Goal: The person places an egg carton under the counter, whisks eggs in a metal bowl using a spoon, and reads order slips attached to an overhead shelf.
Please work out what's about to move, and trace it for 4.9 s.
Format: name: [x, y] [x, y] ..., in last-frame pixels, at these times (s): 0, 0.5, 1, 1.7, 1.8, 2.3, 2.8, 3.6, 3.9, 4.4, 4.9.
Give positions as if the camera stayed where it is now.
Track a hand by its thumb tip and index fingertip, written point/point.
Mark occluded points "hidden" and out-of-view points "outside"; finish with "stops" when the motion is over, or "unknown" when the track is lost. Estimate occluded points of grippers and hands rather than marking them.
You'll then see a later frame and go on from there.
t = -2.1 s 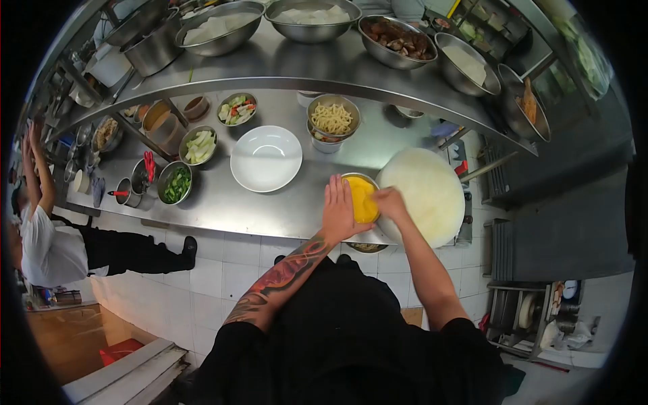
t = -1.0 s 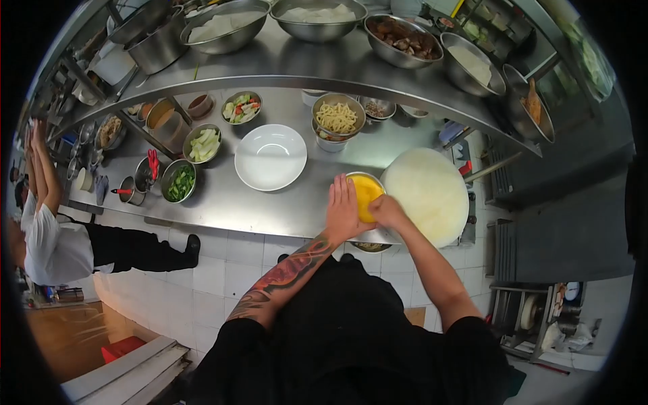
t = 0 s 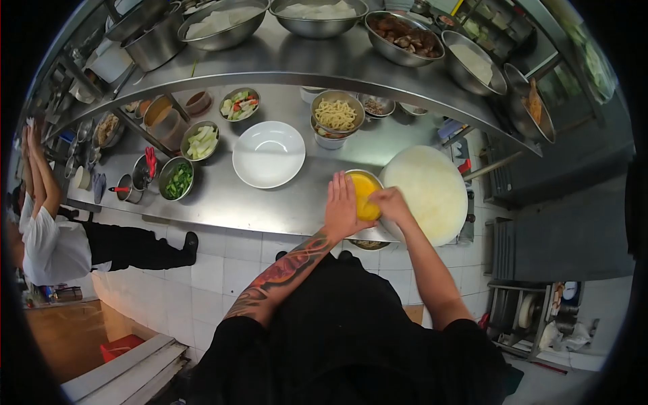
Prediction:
right hand: [373, 195]/[370, 197] [371, 204]/[370, 205] [382, 193]/[379, 193] [376, 206]/[375, 207] [385, 204]/[385, 206] [386, 229]/[386, 228] [384, 226]/[386, 228] [369, 228]/[363, 231] [188, 193]/[192, 193] [187, 216]/[187, 209] [362, 220]/[361, 216]

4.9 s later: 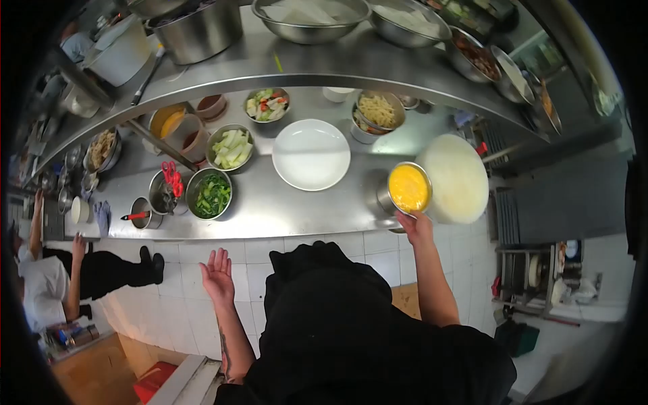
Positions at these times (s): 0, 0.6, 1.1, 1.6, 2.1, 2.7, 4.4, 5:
metal pot full of beaten eggs: [407, 188] [395, 189] [290, 160] [175, 178] [120, 180] [124, 140] [163, 127] [163, 127]
metal pot partly filled with egg: [168, 122] [168, 122] [168, 122] [170, 125] hidden hidden hidden [183, 99]
left hand: [197, 262]/[212, 248] [231, 308]/[241, 305] [142, 251]/[150, 245] [166, 128]/[169, 130] [179, 99]/[184, 99] [142, 131]/[146, 128] [117, 260]/[118, 255] [160, 255]/[154, 245]
right hand: [412, 209]/[407, 205] [408, 209]/[404, 205] [309, 181]/[308, 175] [190, 190]/[197, 184] [133, 197]/[141, 196] [131, 145]/[140, 142] [275, 256]/[273, 250] [238, 253]/[238, 244]

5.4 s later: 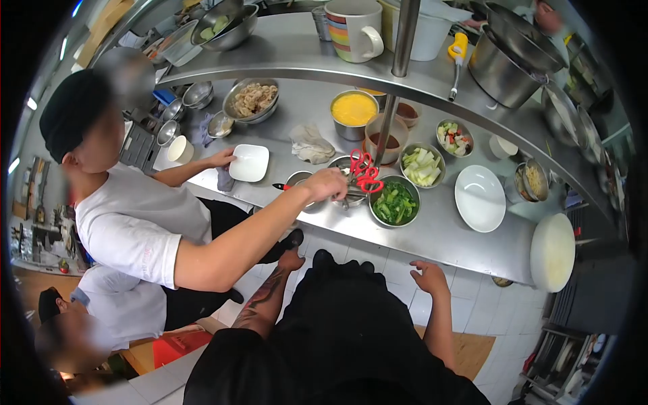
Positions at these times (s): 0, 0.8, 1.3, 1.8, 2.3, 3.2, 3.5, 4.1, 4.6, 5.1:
white paper cup: hidden hidden hidden hidden [260, 215] [272, 161] stops
right hand: [413, 270]/[413, 261] [417, 255]/[426, 247] unknown

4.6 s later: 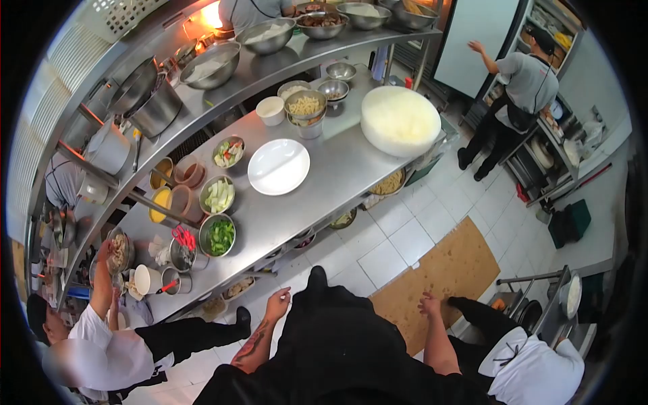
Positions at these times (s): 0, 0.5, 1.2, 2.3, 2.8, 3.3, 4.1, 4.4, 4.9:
small steel bowl: [341, 71] hidden hidden [346, 277] outside outside hidden hidden hidden
left hand: [288, 292]/[289, 286] [304, 216]/[308, 210] [329, 220]/[327, 219] [365, 300]/[366, 305] outside outside outside outside outside
right hand: [420, 299]/[422, 292] [406, 261]/[408, 256] [353, 72]/[352, 74] [355, 255]/[354, 256] [314, 264]/[314, 263] [282, 282]/[279, 281] [222, 384]/[221, 381] [185, 394]/[185, 390] [149, 375]/[149, 373]

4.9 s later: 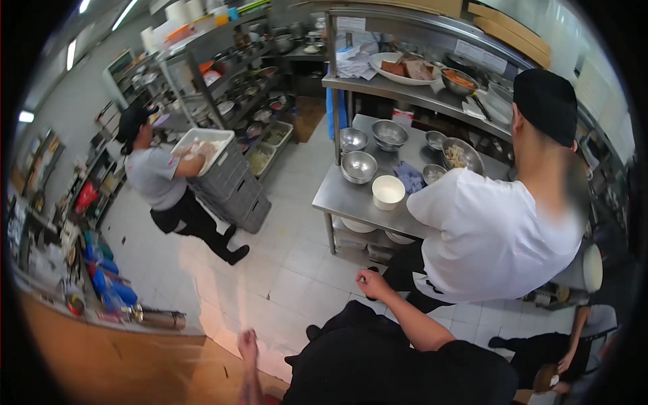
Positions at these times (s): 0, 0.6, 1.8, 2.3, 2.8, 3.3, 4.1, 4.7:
small steel bowl: [350, 141] [350, 141] [350, 141] [350, 141] [352, 141] [356, 131] [525, 229] [574, 275]
left hand: [252, 328]/[254, 330] [344, 48]/[344, 34] [341, 41]/[346, 23] [324, 59]/[322, 45] [344, 133]/[344, 129] [346, 118]/[351, 113] [490, 243]/[485, 237] [572, 278]/[572, 276]
right hand: [357, 281]/[359, 279] [362, 227]/[363, 225] [352, 228]/[360, 228] [356, 231]/[362, 228] [366, 230]/[371, 231] [307, 347]/[306, 348] [439, 402]/[436, 401] outside

